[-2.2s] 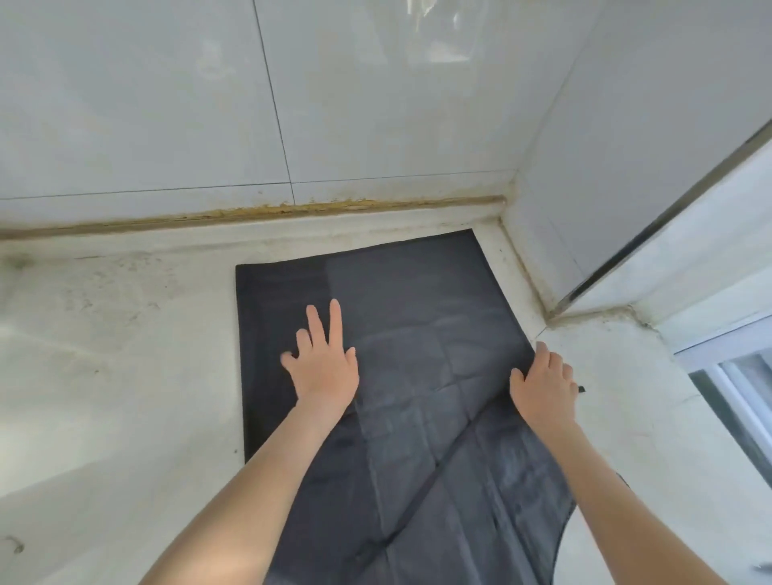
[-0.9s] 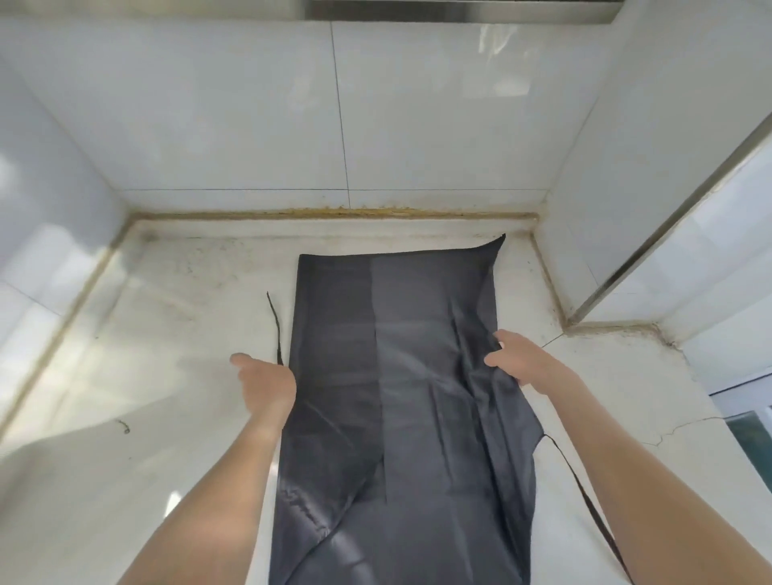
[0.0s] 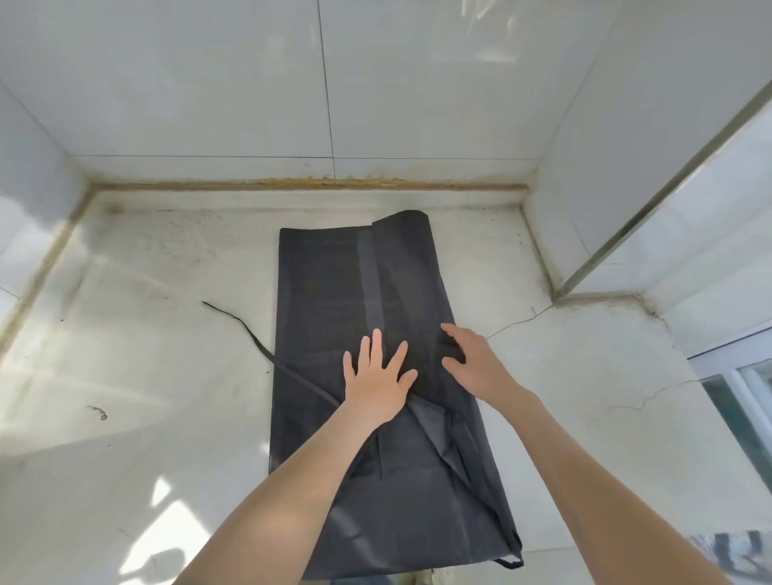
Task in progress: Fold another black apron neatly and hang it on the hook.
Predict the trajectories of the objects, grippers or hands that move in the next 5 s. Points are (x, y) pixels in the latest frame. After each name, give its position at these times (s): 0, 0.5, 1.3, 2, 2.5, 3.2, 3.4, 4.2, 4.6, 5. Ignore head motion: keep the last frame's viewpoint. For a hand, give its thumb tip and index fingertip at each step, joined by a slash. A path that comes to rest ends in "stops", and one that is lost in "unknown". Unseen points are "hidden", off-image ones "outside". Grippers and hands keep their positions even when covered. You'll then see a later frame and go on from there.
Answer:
black apron with gold utensil print: (386, 422) (367, 421) (368, 405) (350, 398) (339, 395) (341, 397) (332, 393) (346, 392) (353, 398) (365, 396)
left hand: (411, 367)/(401, 337) (367, 372)/(379, 330) (372, 365)/(369, 326) (346, 365)/(344, 340) (380, 337)/(369, 309) (433, 352)/(418, 323) (414, 329)/(404, 282) (494, 387)/(493, 341) (491, 400)/(491, 349) (497, 290)/(522, 314)
right hand: (446, 358)/(442, 325) (411, 367)/(425, 333) (396, 360)/(400, 342) (354, 353)/(361, 328) (420, 368)/(419, 367) (479, 277)/(476, 279) (435, 264)/(424, 231) (645, 387)/(650, 385) (643, 333)/(639, 329) (526, 299)/(509, 276)

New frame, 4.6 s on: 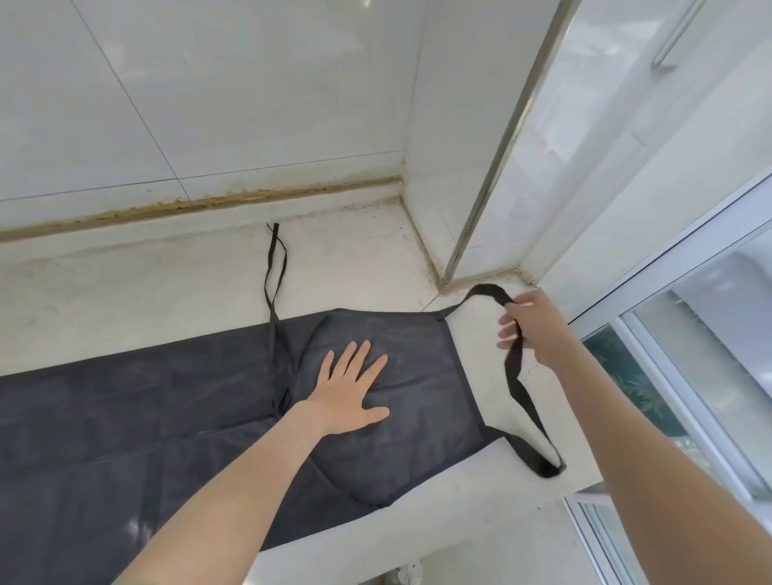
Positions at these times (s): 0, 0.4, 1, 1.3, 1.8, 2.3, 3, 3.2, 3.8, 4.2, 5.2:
black apron with gold utensil print: (235, 440) (215, 449) (206, 451) (174, 460) (163, 466) (163, 457) (156, 454) (159, 458) (119, 465) (120, 470) (177, 449)
left hand: (386, 405)/(382, 352) (356, 298)/(390, 316) (307, 306)/(313, 308) (296, 346)/(305, 349) (235, 293)/(260, 307) (287, 380)/(257, 380) (207, 420)/(194, 362) (299, 417)/(301, 370) (316, 370)/(317, 377) (286, 412)/(293, 405) (194, 354)/(206, 326)
right hand: (511, 309)/(510, 305) (373, 307)/(361, 283) (439, 384)/(452, 387) (372, 391)/(379, 397) (368, 395)/(375, 357) (365, 396)/(382, 388) (377, 395)/(394, 368) (401, 400)/(408, 382) (299, 411)/(303, 420) (319, 418)/(319, 399) (270, 345)/(259, 321)

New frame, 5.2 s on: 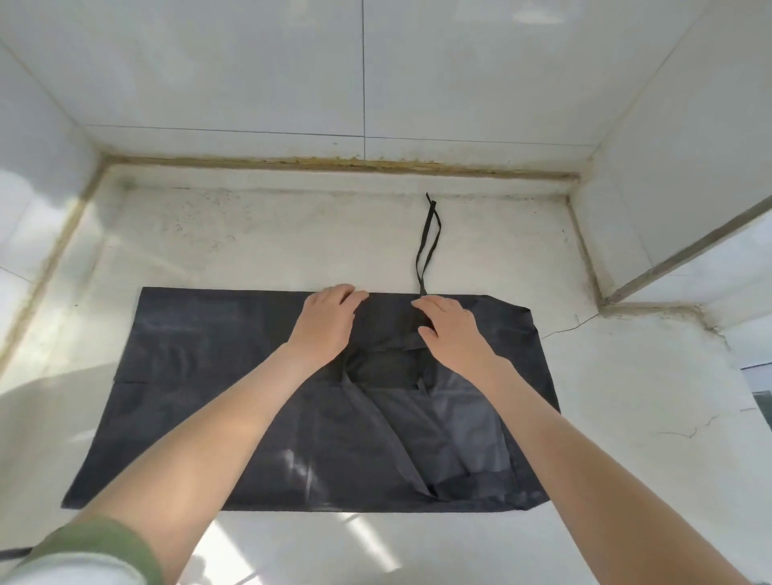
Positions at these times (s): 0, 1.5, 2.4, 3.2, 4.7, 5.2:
black apron with gold utensil print: (323, 396) (350, 399) (348, 386) (326, 377) (329, 381) (321, 375)
left hand: (349, 312)/(362, 288) (341, 430)/(345, 394) (390, 367)/(392, 327) (425, 358)/(429, 331) (424, 373)/(424, 378) (429, 364)/(424, 331)
right hand: (421, 323)/(412, 295) (451, 430)/(447, 400) (481, 370)/(506, 327) (449, 397)/(448, 397) (521, 364)/(541, 335) (512, 328)/(537, 313)

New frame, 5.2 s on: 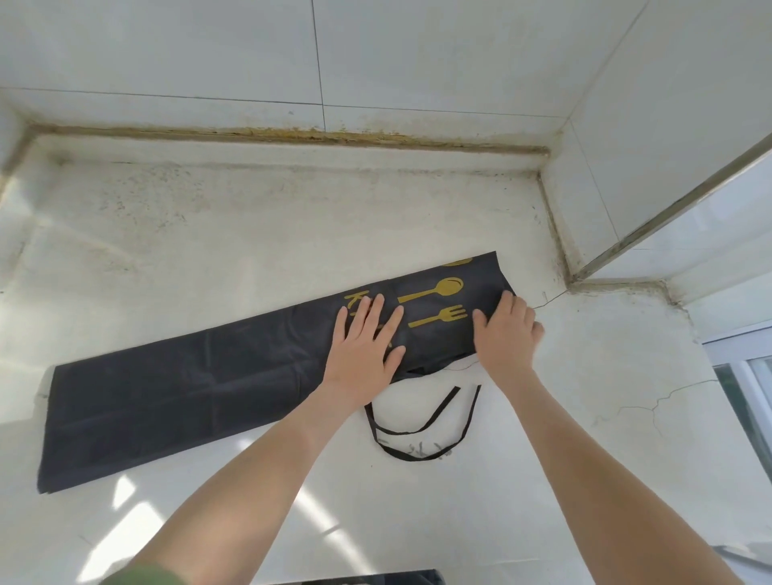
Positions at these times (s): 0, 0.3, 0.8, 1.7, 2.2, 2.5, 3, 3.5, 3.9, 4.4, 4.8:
black apron with gold utensil print: (283, 362) (294, 331) (300, 332) (309, 331) (314, 331) (322, 331) (321, 327) (428, 340) (447, 341) (433, 340) (432, 335)
left hand: (398, 348)/(394, 314) (399, 350)/(405, 311) (434, 367)/(438, 330) (413, 328)/(413, 299) (385, 329)/(379, 300) (323, 324)/(302, 290) (302, 329)/(275, 300) (272, 325)/(265, 306) (235, 324)/(203, 313) (232, 322)/(224, 328) (247, 315)/(250, 298)
right hand: (483, 309)/(509, 293) (501, 330)/(510, 321) (525, 328)/(527, 320) (527, 339)/(535, 298) (418, 325)/(428, 294) (425, 322)/(436, 294) (328, 314)/(340, 283) (390, 328)/(410, 302) (299, 333)/(302, 297) (279, 349)/(284, 300) (267, 325)/(264, 312)

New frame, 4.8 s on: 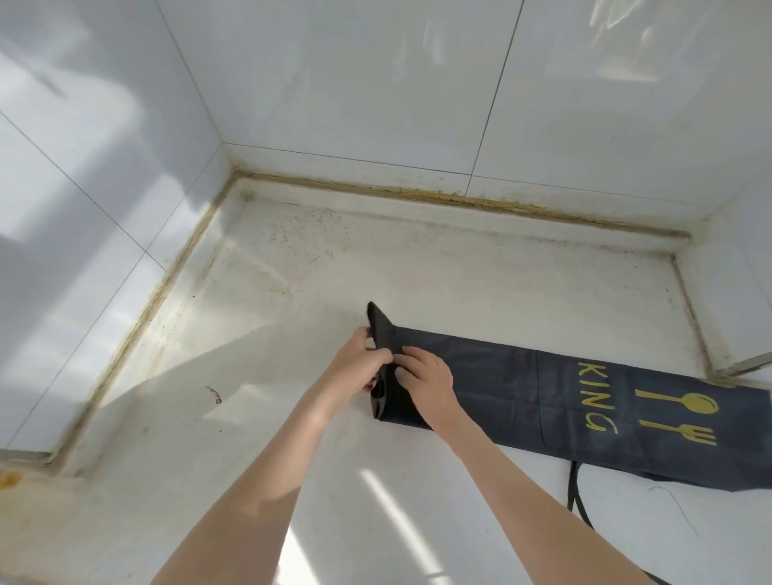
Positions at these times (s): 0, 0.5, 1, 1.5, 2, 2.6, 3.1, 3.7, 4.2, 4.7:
black apron with gold utensil print: (567, 408) (578, 408) (572, 405) (579, 410) (583, 411) (597, 414) (598, 417) (593, 416) (608, 433) (612, 436)
left hand: (388, 353)/(389, 336) (408, 379)/(402, 339) (390, 358)/(387, 367) (420, 358)/(427, 356) (459, 391)/(458, 354) (453, 350)/(469, 367) (484, 376)/(479, 352) (485, 382)/(454, 355) (515, 379)/(515, 393) (537, 412)/(541, 370)
right hand: (398, 364)/(392, 350) (422, 376)/(445, 347) (413, 360)/(423, 380) (430, 352)/(419, 368) (464, 389)/(479, 365) (473, 388)/(474, 363) (496, 368)/(477, 364) (507, 396)/(507, 375) (532, 355)/(507, 362) (548, 409)/(580, 386)

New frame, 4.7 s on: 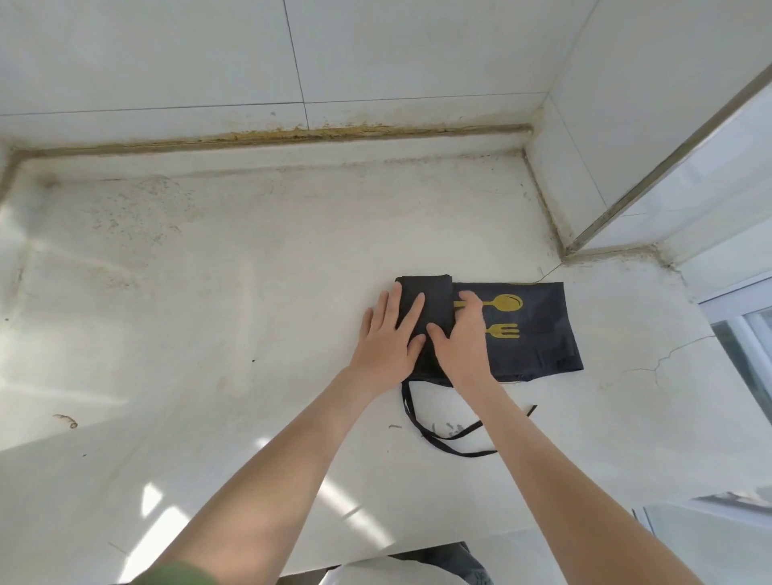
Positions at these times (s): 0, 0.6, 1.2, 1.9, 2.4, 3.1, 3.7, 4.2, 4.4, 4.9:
black apron with gold utensil print: (485, 332) (472, 320) (399, 279) (380, 284) (379, 288) (360, 300) (352, 302) (348, 300) (346, 297) (363, 342)
left hand: (419, 330)/(417, 290) (420, 331)/(411, 315) (384, 328)/(389, 298) (397, 336)/(388, 314) (367, 363)/(371, 314) (350, 309)/(336, 302) (326, 319)/(304, 304) (363, 351)/(341, 321) (354, 344)/(335, 330) (352, 326)/(329, 333)
right hand: (430, 325)/(454, 295) (435, 331)/(432, 304) (416, 360)/(428, 360) (448, 344)/(448, 334) (402, 361)/(398, 320) (412, 322)/(418, 318) (396, 306)/(402, 294) (395, 309)/(387, 277) (391, 311)/(383, 276) (377, 310)/(389, 311)

